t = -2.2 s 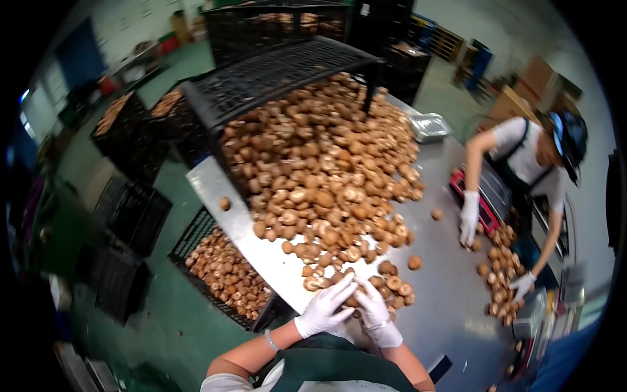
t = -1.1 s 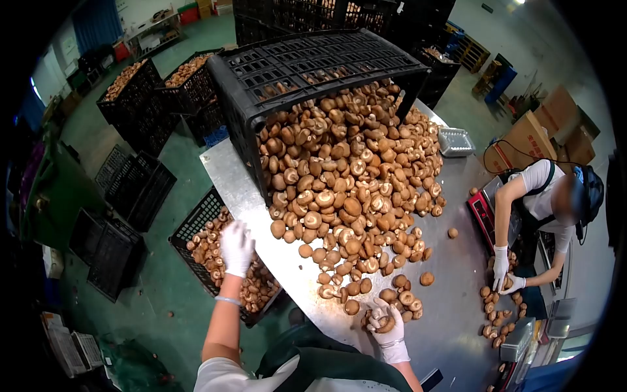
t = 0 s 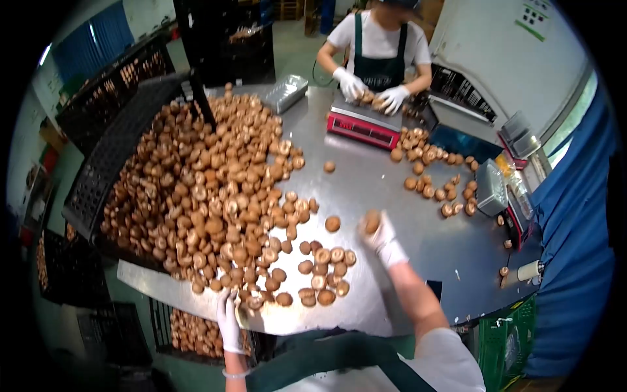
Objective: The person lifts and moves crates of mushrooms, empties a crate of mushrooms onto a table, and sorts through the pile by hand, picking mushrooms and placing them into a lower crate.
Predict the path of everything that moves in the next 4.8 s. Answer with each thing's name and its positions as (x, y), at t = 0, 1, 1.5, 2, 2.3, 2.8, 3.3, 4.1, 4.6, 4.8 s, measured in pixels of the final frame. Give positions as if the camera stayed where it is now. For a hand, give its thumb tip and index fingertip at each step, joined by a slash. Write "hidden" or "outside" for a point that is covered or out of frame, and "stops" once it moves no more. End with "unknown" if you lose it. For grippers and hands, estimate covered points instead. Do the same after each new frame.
left hand: (229, 299)/(229, 290) (257, 313)/(242, 300) (278, 320)/(266, 306) (272, 306)/(258, 289) (271, 307)/(257, 290) (271, 307)/(258, 291) (271, 307)/(258, 292) (270, 307)/(258, 291) (274, 309)/(258, 292) (276, 310)/(259, 293)
right hand: (383, 209)/(371, 213) (314, 263)/(308, 248) (311, 298)/(309, 283) (284, 305)/(271, 283) stops

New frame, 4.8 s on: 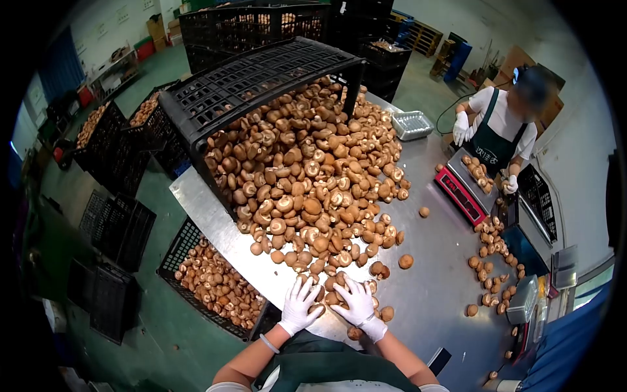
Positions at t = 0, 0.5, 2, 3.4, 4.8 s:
left hand: (322, 308)/(319, 287) (286, 233)/(277, 212) (298, 293)/(301, 284) (285, 251)/(298, 240) (220, 273)/(214, 263)
right hand: (331, 308)/(336, 285) (307, 224)/(313, 196) (394, 261)/(378, 260) (333, 250)/(335, 236) (470, 257)/(454, 250)

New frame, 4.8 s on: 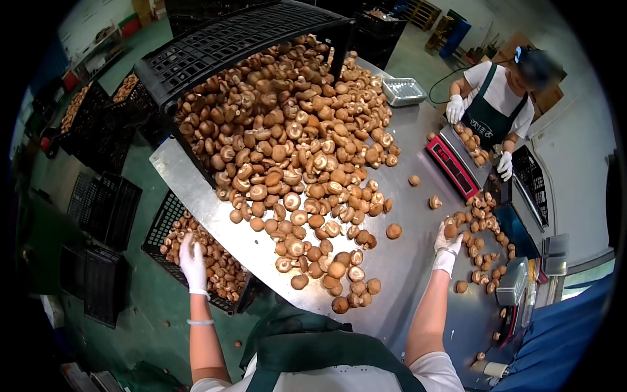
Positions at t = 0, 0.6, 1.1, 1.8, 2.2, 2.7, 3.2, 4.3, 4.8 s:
brown mushroom: hidden (299, 236) (261, 256) (297, 289) (201, 247) hidden hidden hidden hidden
brown mushroom with pale underside: hidden (344, 265) (353, 255) hidden hidden hidden hidden hidden hidden
handful of brown mushrooms: hidden hidden hidden hidden hidden (360, 273) (376, 284) (454, 239) hidden
left hand: (198, 244)/(192, 234) (297, 247)/(294, 232) (250, 255)/(263, 251) (295, 272)/(306, 269) (199, 245)/(200, 238) (330, 291)/(338, 276) (321, 272)/(329, 265) (305, 276)/(308, 263) (337, 311)/(350, 283)
right hand: (462, 231)/(445, 222) (337, 271)/(339, 256) (365, 251)/(353, 244) (302, 294)/(301, 273) (396, 257)/(395, 251) (358, 281)/(357, 268) (372, 290)/(377, 278) (459, 243)/(449, 234) (384, 242)/(390, 234)

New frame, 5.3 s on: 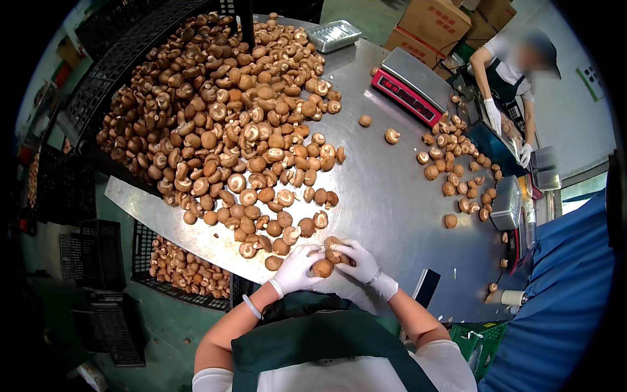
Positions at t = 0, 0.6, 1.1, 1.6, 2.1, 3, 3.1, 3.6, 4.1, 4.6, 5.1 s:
large orange-brown mushroom: (332, 244) (313, 227) (306, 221) (240, 223) (308, 200) hidden hidden hidden hidden hidden hidden
cluster of brown mushrooms: (325, 263) (298, 246) (297, 251) (225, 258) (193, 270) hidden hidden hidden hidden hidden hidden
brown mushroom: hidden hidden hidden hidden hidden (275, 264) (275, 264) (263, 272) (262, 278) (276, 281) (203, 293)
few brown mushrooms: hidden hidden hidden hidden hidden (303, 242) (304, 247) (307, 250) (310, 242) (301, 239) (190, 274)
left hand: (320, 278)/(324, 255) (269, 254)/(288, 238) (289, 277)/(285, 246) (200, 262)/(218, 249) (173, 269)/(188, 258) (282, 279)/(273, 259) (282, 277)/(277, 262) (271, 280)/(258, 267) (256, 272)/(263, 265) (277, 269)/(282, 253) (180, 287)/(190, 274)
right hand: (338, 266)/(333, 245) (320, 240)/(304, 229) (316, 228)/(296, 222) (238, 236)/(241, 215) (326, 195)/(319, 192) (300, 263)/(292, 250) (307, 265)/(299, 256) (312, 263)/(310, 240) (319, 233)/(305, 231) (318, 228)/(293, 231) (199, 280)/(193, 258)

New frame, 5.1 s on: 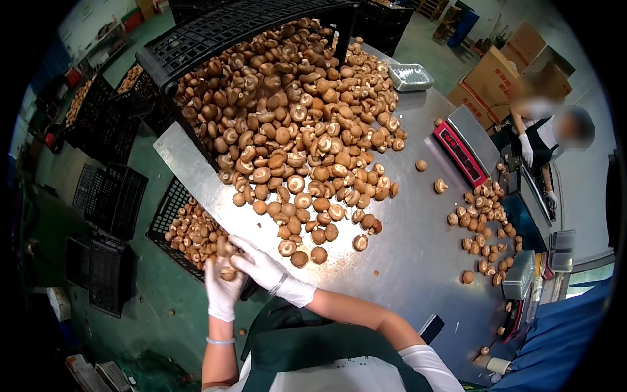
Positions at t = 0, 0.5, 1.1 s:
left hand: (208, 260)/(222, 251) (284, 257)/(279, 240) (182, 226)/(178, 218)
right hand: (238, 259)/(238, 237) (301, 269)/(297, 253) (263, 251)/(262, 218)

